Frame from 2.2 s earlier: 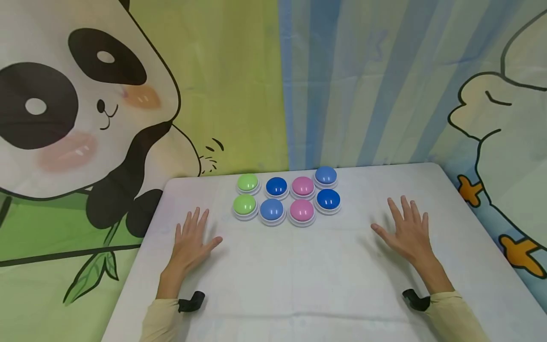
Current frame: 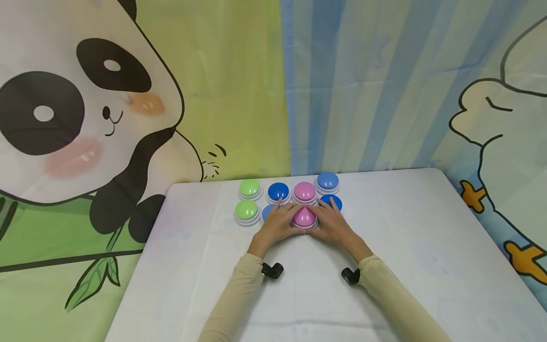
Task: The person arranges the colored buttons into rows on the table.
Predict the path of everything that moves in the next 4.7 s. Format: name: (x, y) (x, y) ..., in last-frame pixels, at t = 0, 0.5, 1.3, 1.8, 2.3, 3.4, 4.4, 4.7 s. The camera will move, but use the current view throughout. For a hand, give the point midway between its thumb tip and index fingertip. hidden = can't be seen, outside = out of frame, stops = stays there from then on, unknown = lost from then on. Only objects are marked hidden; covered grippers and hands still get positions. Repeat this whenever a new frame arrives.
pink dome button: (304, 218) (305, 214) (295, 221) (284, 228) (267, 236) (240, 246) stops
left hand: (304, 219) (304, 216) (294, 223) (282, 230) (263, 237) (236, 247) stops
right hand: (304, 219) (304, 216) (296, 223) (286, 230) (267, 238) (238, 247) stops

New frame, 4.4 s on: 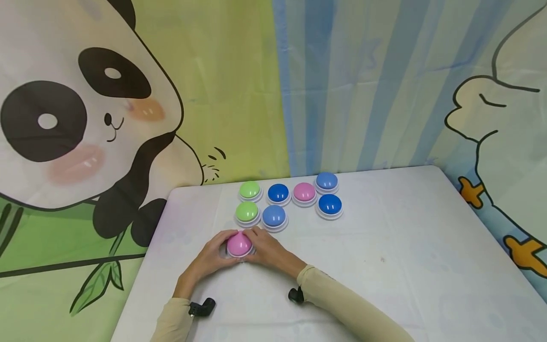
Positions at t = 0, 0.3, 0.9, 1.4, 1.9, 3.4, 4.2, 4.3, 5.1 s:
dark blue dome button: (279, 194) (279, 194) (279, 194) (279, 194) (279, 194) (277, 193) (276, 189) (277, 189) (279, 210)
left hand: (236, 248) (237, 247) (239, 237) (249, 226) (262, 193) (275, 194) (273, 190) (274, 191) (275, 212)
right hand: (239, 248) (240, 247) (253, 241) (260, 229) (274, 197) (277, 194) (276, 190) (276, 191) (279, 213)

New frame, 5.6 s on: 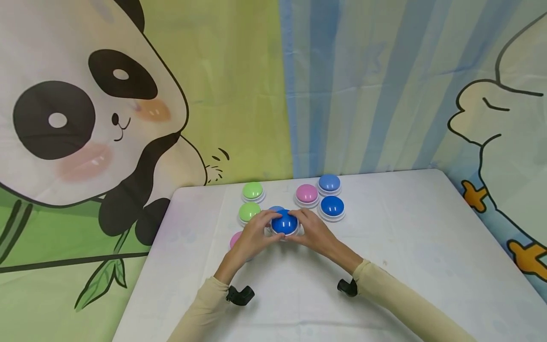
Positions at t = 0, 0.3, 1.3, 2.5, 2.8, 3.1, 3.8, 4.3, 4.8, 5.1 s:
dark blue dome button: (285, 223) (285, 231) (286, 241) (287, 244) stops
left hand: (281, 227) (281, 235) (282, 246) unknown
right hand: (285, 228) (286, 235) (286, 245) unknown

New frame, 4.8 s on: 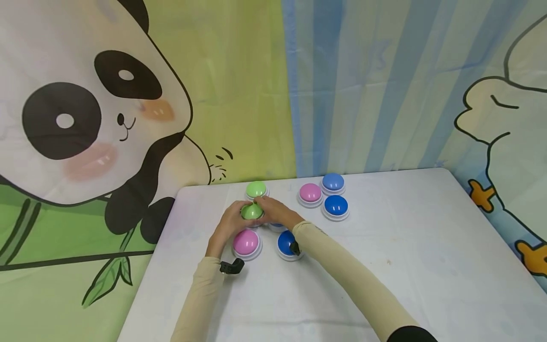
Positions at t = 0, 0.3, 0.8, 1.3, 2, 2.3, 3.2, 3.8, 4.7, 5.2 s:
green dome button: (252, 212) (250, 209) (270, 210) (296, 219) (327, 225) (335, 229) (345, 243) stops
left hand: (252, 212) (249, 211) (269, 212) (296, 220) (327, 229) (336, 231) (345, 245) (344, 244) (331, 211) (332, 209)
right hand: (252, 214) (251, 211) (271, 212) (297, 221) (330, 230) (338, 233) (347, 246) (347, 246) (351, 216) (336, 209)

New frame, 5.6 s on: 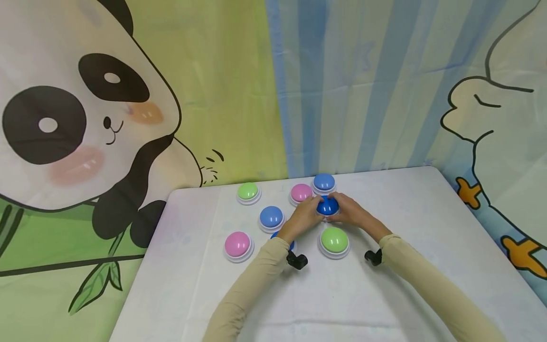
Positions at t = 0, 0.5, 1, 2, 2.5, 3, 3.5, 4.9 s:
dark blue dome button: (327, 206) (332, 205) (347, 208) (384, 234) (387, 238) stops
left hand: (323, 209) (327, 209) (342, 213) (379, 238) (381, 241) (382, 244) (368, 232) (243, 194)
right hand: (326, 209) (331, 208) (347, 212) (384, 239) (387, 242) (388, 243) (373, 227) (250, 193)

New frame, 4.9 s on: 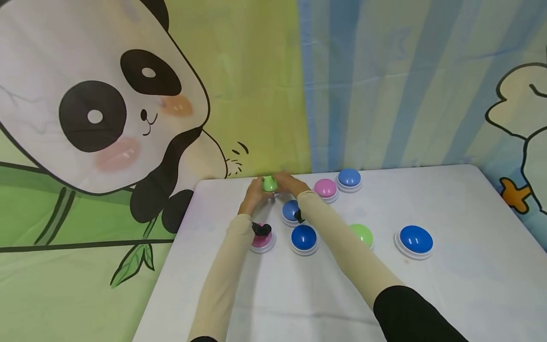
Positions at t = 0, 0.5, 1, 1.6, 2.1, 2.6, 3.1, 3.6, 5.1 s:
green dome button: (269, 184) (269, 186) (264, 182) (261, 204) (255, 232) (252, 258) (251, 268) stops
left hand: (266, 187) (265, 187) (260, 185) (255, 207) (247, 236) (246, 261) (246, 271) (247, 273) (289, 209)
right hand: (272, 187) (270, 187) (265, 184) (261, 208) (253, 238) (251, 264) (250, 274) (250, 276) (292, 212)

